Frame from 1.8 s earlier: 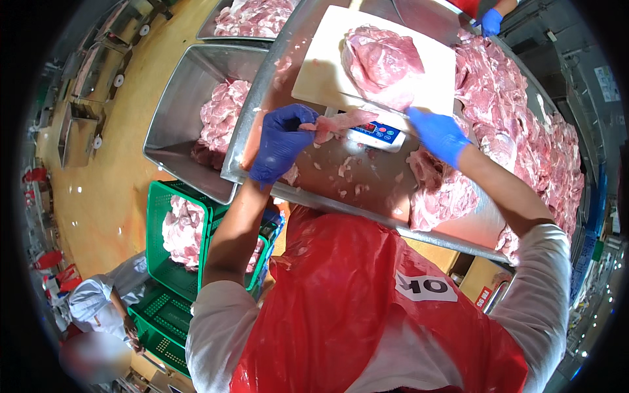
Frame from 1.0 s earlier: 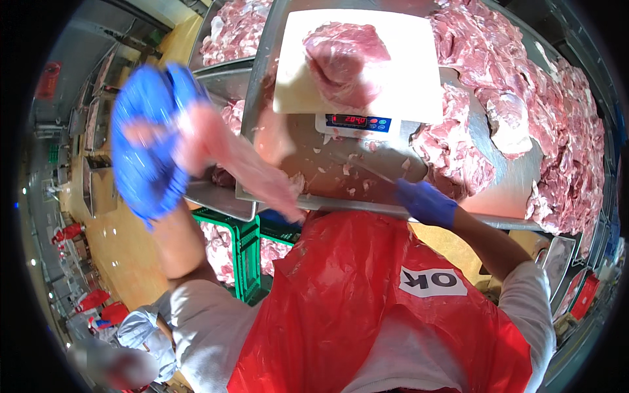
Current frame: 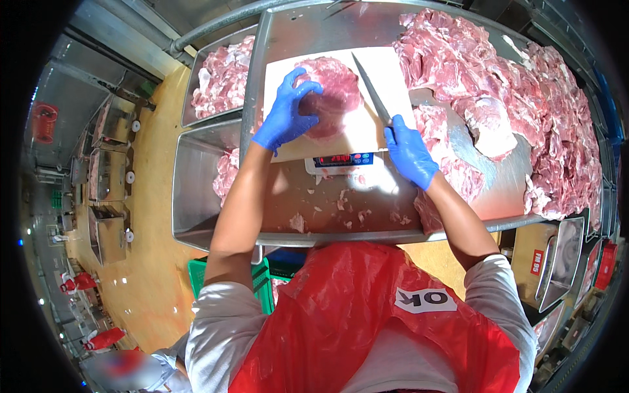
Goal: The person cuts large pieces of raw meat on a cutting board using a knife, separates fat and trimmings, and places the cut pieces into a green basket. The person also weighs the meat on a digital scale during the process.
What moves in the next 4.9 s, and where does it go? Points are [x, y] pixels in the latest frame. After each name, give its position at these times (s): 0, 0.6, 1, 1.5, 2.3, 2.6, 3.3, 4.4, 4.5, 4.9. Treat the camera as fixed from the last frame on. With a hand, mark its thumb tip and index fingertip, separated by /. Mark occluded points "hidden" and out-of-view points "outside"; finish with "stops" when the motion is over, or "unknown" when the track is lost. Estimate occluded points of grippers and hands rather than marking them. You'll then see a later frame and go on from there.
long knife with black handle: [379, 107] [386, 93] [375, 102] [333, 84] [344, 120] [354, 110] [362, 130] [341, 139] [341, 127] [322, 105]
left hand: [317, 114]/[319, 89] [300, 88]/[301, 70] [323, 106]/[313, 79] [306, 110]/[305, 88] [299, 114]/[294, 102] [289, 120]/[290, 102] [286, 124]/[285, 116] [285, 102]/[278, 95] [282, 107]/[276, 101] [284, 100]/[284, 94]
right hand: [387, 130]/[393, 126] [388, 114]/[393, 118] [376, 123]/[377, 126] [338, 97]/[336, 100] [355, 137]/[359, 135] [364, 127]/[372, 132] [373, 152]/[381, 157] [358, 160]/[359, 153] [354, 150]/[359, 143] [334, 124]/[339, 120]

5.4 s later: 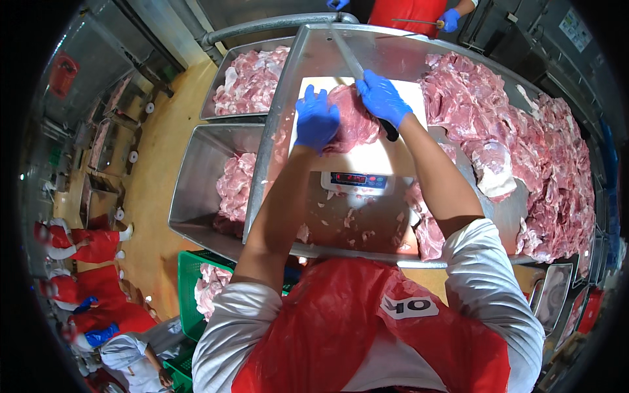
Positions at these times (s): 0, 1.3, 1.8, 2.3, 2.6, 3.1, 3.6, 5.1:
long knife with black handle: [356, 71] [248, 131] [479, 197] [481, 230] [478, 198] [495, 237] [470, 245] [455, 219]
rounded chunk of raw meat: [348, 118] [206, 189] hidden hidden hidden hidden hidden hidden
large flat slab of raw meat: [426, 214] [426, 214] [426, 214] [421, 204] [429, 201] [437, 215] [445, 203] [417, 192]
left hand: [333, 106]/[328, 94] [180, 223]/[179, 224] [340, 217]/[344, 203] [415, 189]/[399, 172] [439, 207]/[434, 204] [423, 185]/[406, 175] [444, 173]/[436, 154] [417, 230]/[411, 192]
right hand: [359, 83]/[365, 83] [247, 133]/[243, 135] [480, 205]/[467, 200] [477, 240]/[474, 236] [474, 208]/[470, 205] [493, 241]/[488, 236] [467, 255]/[462, 253] [457, 230]/[449, 228]

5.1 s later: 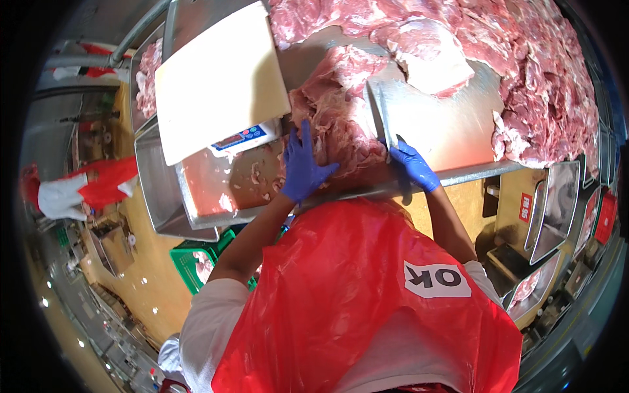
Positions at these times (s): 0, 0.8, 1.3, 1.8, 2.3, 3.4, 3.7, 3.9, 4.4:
long knife with black handle: [386, 134] [429, 106] [436, 118] [458, 131] [418, 147] [392, 150] [390, 158] [389, 137] [381, 126]
large flat slab of raw meat: [336, 110] [383, 134] [389, 113] [380, 128] [367, 137] [358, 154] [347, 148] [339, 150] [337, 150]
left hand: [333, 162]/[306, 123] [341, 190]/[320, 159] [372, 147]/[353, 117] [375, 107]/[373, 73] [387, 114]/[386, 107] [383, 123]/[382, 113] [371, 113]/[369, 104] [369, 120]/[364, 108] [356, 129]/[356, 119]
right hand: [391, 149]/[383, 147] [430, 118]/[428, 120] [433, 128]/[429, 129] [453, 135]/[451, 142] [411, 162]/[416, 162] [390, 171]/[393, 160] [394, 168]/[395, 163] [384, 145]/[386, 138] [391, 151]/[391, 147]

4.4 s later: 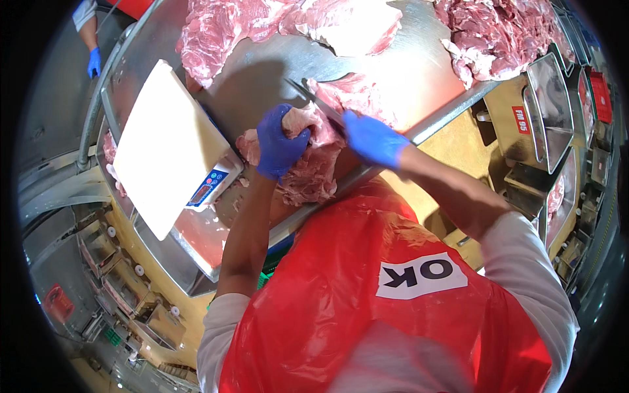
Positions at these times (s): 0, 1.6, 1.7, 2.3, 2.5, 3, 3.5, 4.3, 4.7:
long knife with black handle: [330, 113] [365, 106] [364, 109] [179, 134] [172, 154] [219, 76] [167, 163] [210, 152] [162, 195]
large flat slab of raw meat: [305, 152] [158, 144] [162, 143] [160, 144] [149, 157] [133, 193] [138, 165] [134, 188] [134, 188]
small pale meat trimming: hidden hidden hidden hidden hidden hidden hidden [165, 214] [177, 219]
left hand: [305, 128]/[301, 119] [133, 175]/[134, 176] [134, 180]/[136, 179] [135, 171]/[123, 158] [131, 179]/[119, 174] [141, 225]/[129, 222] [183, 188]/[165, 188] [169, 217]/[165, 213] [182, 229]/[174, 220]
right hand: [352, 133]/[351, 127] [366, 117]/[369, 120] [362, 120]/[366, 124] [191, 156]/[190, 150] [180, 174]/[181, 164] [231, 92]/[238, 87] [184, 156]/[180, 149] [215, 153]/[228, 138] [177, 193]/[182, 183]

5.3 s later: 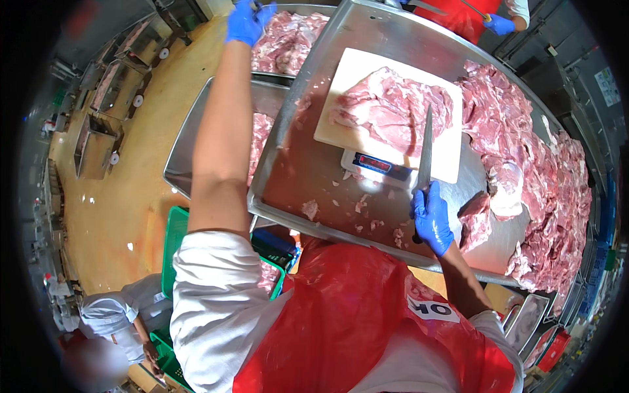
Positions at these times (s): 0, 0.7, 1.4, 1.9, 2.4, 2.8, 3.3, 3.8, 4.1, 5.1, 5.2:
long knife with black handle: [425, 169] [381, 104] [382, 134] [372, 115] [400, 206] [460, 188] [464, 117] [388, 131] [393, 197] [391, 157] [386, 123]
large flat slab of raw meat: [395, 109] [406, 112] [404, 115] [405, 115] [407, 126] [407, 126] [410, 119] [411, 116] [408, 117] [399, 113] [404, 111]
small fatty meat scrap: hidden hidden [364, 122] [347, 130] [301, 127] [286, 7] hidden hidden hidden hidden hidden
left hand: [269, 8]/[270, 4] [359, 132]/[358, 114] [359, 124]/[355, 115] [340, 130]/[346, 119] [289, 124]/[300, 116] [287, 23]/[290, 15] [376, 134]/[375, 111] [377, 135]/[369, 126] [364, 124]/[360, 115] [365, 140]/[354, 141] [365, 145]/[355, 145]
right hand: [418, 195]/[424, 194] [382, 129]/[384, 130] [379, 151]/[388, 141] [373, 145]/[382, 144] [402, 231]/[409, 226] [448, 187]/[443, 189] [453, 121]/[457, 122] [388, 160]/[395, 156] [396, 230]/[402, 224] [386, 191]/[397, 185] [386, 152]/[394, 148]

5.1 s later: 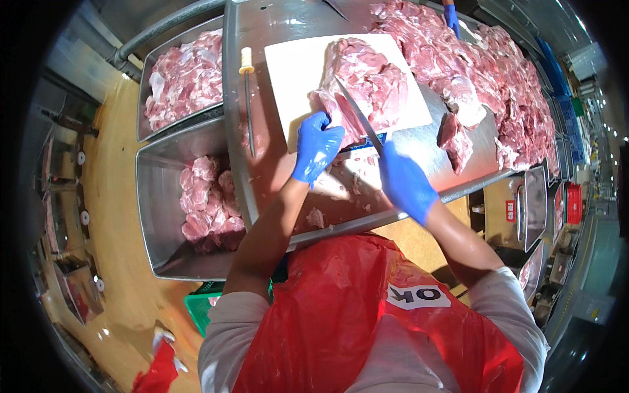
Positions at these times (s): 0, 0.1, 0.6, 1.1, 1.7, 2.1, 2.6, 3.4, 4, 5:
long knife with black handle: [370, 131] [349, 102] [393, 168] [363, 152] [300, 106] [402, 136] [381, 87] [460, 126] [414, 69] [337, 91]
large flat slab of raw meat: [364, 86] [368, 83] [366, 98] [366, 98] [366, 98] [366, 98] [352, 96] [339, 74] [355, 79] [361, 71]
pink meat slice with fat edge: [334, 110] [329, 109] [312, 125] [292, 135] [263, 83] [151, 28] hidden hidden hidden hidden
left hand: [334, 128]/[325, 134] [337, 133]/[329, 138] [300, 134]/[299, 136] [265, 138]/[265, 131] [225, 61]/[233, 52] [131, 16]/[136, 15] [352, 129]/[366, 94] [292, 19]/[287, 12] [325, 88]/[317, 83] [337, 117]/[334, 110]
right hand: [383, 164]/[389, 153] [365, 129]/[369, 121] [402, 192]/[406, 180] [379, 176]/[382, 167] [304, 147]/[300, 144] [397, 152]/[389, 157] [383, 90]/[377, 97] [454, 129]/[445, 126] [406, 74]/[401, 77] [357, 117]/[358, 109]

